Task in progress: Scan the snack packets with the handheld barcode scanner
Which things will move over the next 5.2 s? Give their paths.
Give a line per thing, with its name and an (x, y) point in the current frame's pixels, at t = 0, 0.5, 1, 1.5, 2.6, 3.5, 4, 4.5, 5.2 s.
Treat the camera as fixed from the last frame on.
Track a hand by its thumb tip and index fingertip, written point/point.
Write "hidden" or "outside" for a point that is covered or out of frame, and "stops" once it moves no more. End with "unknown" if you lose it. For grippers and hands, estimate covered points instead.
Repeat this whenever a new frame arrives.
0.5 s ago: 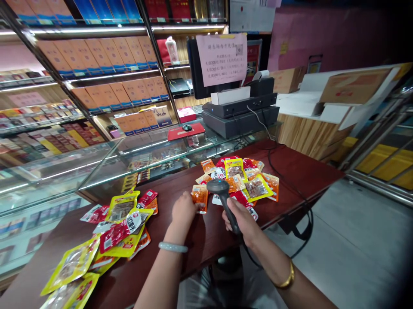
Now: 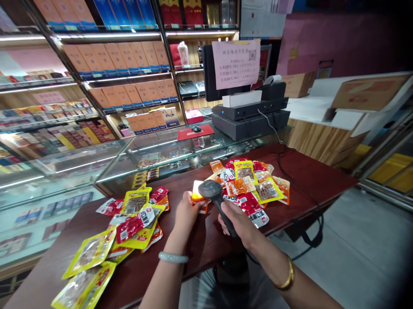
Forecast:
handheld barcode scanner: (214, 195) (205, 200) (231, 192) (223, 194) (229, 190) (221, 188) (206, 190) (223, 174) (235, 167)
red and white snack packet: (137, 223) (120, 231) (53, 287) stops
orange snack packet: (199, 197) (162, 195) (178, 200) stops
red and white snack packet: hidden (217, 189) (211, 193) (202, 192) (167, 202) stops
orange snack packet: (214, 179) (214, 179) (214, 179) (214, 179) (212, 179) (203, 181) (179, 178) (171, 190) (171, 190)
left hand: (201, 202)/(194, 198) (167, 198)/(155, 194) (209, 198)/(201, 190) (199, 197)/(193, 195) (208, 186)/(205, 186) (204, 195)/(200, 190) (192, 185)/(187, 185) (212, 173)/(210, 170) (212, 169)/(208, 170)
right hand: (222, 202)/(221, 213) (213, 206)/(210, 213) (237, 198)/(234, 208) (231, 204)/(226, 211) (236, 197)/(230, 206) (228, 197)/(222, 201) (213, 196)/(207, 197) (230, 177)/(224, 186) (242, 168)/(236, 179)

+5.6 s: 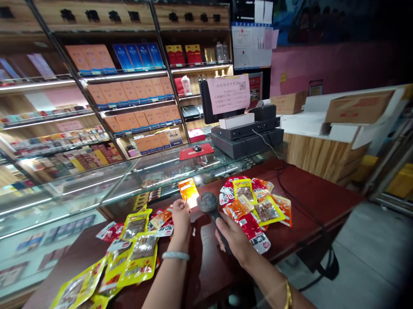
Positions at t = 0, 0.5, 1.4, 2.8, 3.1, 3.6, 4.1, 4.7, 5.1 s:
handheld barcode scanner: (211, 209) (207, 225) (247, 211) (222, 217) (240, 217) (251, 221) (240, 223) (228, 231) (227, 230)
orange snack packet: (188, 192) (159, 214) (171, 227) hidden hidden hidden hidden hidden hidden
orange snack packet: (239, 208) (239, 208) (228, 207) (172, 215) (163, 230) stops
red and white snack packet: hidden hidden hidden (229, 233) (229, 233) (236, 230) (207, 223) (201, 217) (206, 214)
left hand: (190, 199)/(184, 204) (160, 217)/(147, 221) (228, 212)/(223, 207) (165, 221)/(161, 223) (209, 226)/(203, 222) (228, 230)/(217, 223) (203, 215)/(198, 214) (195, 216)/(193, 213) (207, 222)/(205, 222)
right hand: (217, 218)/(215, 225) (214, 234)/(208, 236) (254, 218)/(251, 229) (230, 229)/(229, 238) (247, 228)/(245, 236) (260, 234)/(254, 238) (249, 239)/(241, 236) (237, 246)/(229, 242) (236, 244)/(231, 243)

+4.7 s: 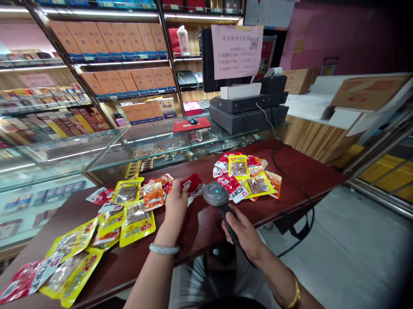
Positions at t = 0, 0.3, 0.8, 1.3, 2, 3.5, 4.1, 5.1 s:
handheld barcode scanner: (219, 199) (219, 198) (200, 194) (210, 195) (244, 186) (178, 198) (230, 187) (217, 191)
red and white snack packet: (192, 186) (198, 184) (191, 184) (150, 193) stops
red and white snack packet: (232, 187) (232, 187) (232, 187) (232, 187) (226, 186) (126, 195) (130, 200) (130, 200)
red and white snack packet: hidden hidden (223, 192) (223, 192) (223, 192) (223, 192) (223, 192) (203, 180)
left hand: (187, 186)/(185, 183) (199, 191)/(197, 191) (193, 193)/(191, 197) unknown
right hand: (227, 212)/(219, 209) (226, 211)/(221, 210) (209, 205)/(204, 210) (219, 206)/(211, 205) (251, 198)/(245, 205) (184, 208)/(182, 212) (238, 198)/(229, 202) (227, 204)/(218, 200)

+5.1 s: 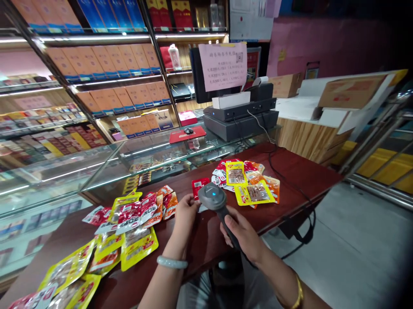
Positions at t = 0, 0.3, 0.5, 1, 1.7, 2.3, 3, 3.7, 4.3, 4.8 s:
handheld barcode scanner: (216, 202) (196, 206) (183, 212) (177, 207) (253, 190) (252, 190) (185, 217) (173, 223) (204, 207) (252, 192)
red and white snack packet: (201, 191) (178, 198) (163, 203) (141, 207) (135, 216) stops
small yellow snack packet: (236, 173) (236, 173) (236, 173) (236, 173) (235, 169) (225, 172) (161, 189) (125, 206) (156, 187) (156, 187)
right hand: (226, 215)/(218, 211) (205, 217)/(199, 217) (190, 220)/(187, 225) (186, 216)/(183, 224) (263, 200)/(255, 210) (263, 200)/(254, 206) (194, 229)/(188, 229) (182, 235)/(177, 235) (215, 219)/(204, 218) (262, 202)/(248, 202)

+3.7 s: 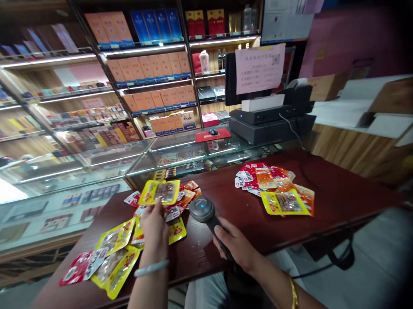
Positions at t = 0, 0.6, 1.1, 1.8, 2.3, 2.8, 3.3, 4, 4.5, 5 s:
handheld barcode scanner: (206, 214) (235, 204) (285, 197) (283, 197) (227, 204) (227, 205) (267, 198) (273, 191) (237, 194) (246, 195)
small yellow snack packet: (160, 192) (184, 180) stops
orange snack packet: (265, 179) (265, 179) (265, 179) (247, 170) (222, 177) (197, 185) (170, 193) stops
red and white snack packet: hidden hidden hidden hidden hidden (254, 176) (256, 172) (249, 174) (217, 185) (197, 189)
left hand: (163, 196)/(159, 205) (199, 190)/(195, 188) (265, 179)/(255, 177) (241, 170)/(238, 173) unknown
right hand: (217, 226)/(208, 225) (249, 217)/(233, 215) (300, 210)/(279, 208) (298, 209)/(278, 209) (239, 216)/(229, 220) (240, 216)/(225, 217) (281, 210)/(263, 211) (284, 202)/(273, 211) (247, 205)/(238, 212) (257, 204)/(244, 208)

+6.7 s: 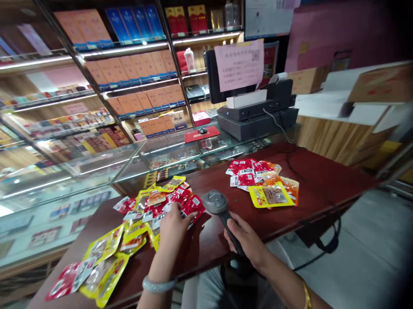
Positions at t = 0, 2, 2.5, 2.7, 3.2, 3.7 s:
handheld barcode scanner: (218, 208) (249, 213) (223, 218) (229, 213) (250, 204) (271, 192)
red and white snack packet: (193, 209) (181, 230) hidden hidden hidden hidden
large yellow snack packet: (271, 195) hidden (186, 207) (181, 206) (192, 203) (192, 203)
right hand: (227, 219)/(219, 217) (264, 229)/(248, 225) (236, 233)/(225, 231) (243, 227)/(229, 224) (264, 215)/(248, 216) (281, 201)/(267, 202)

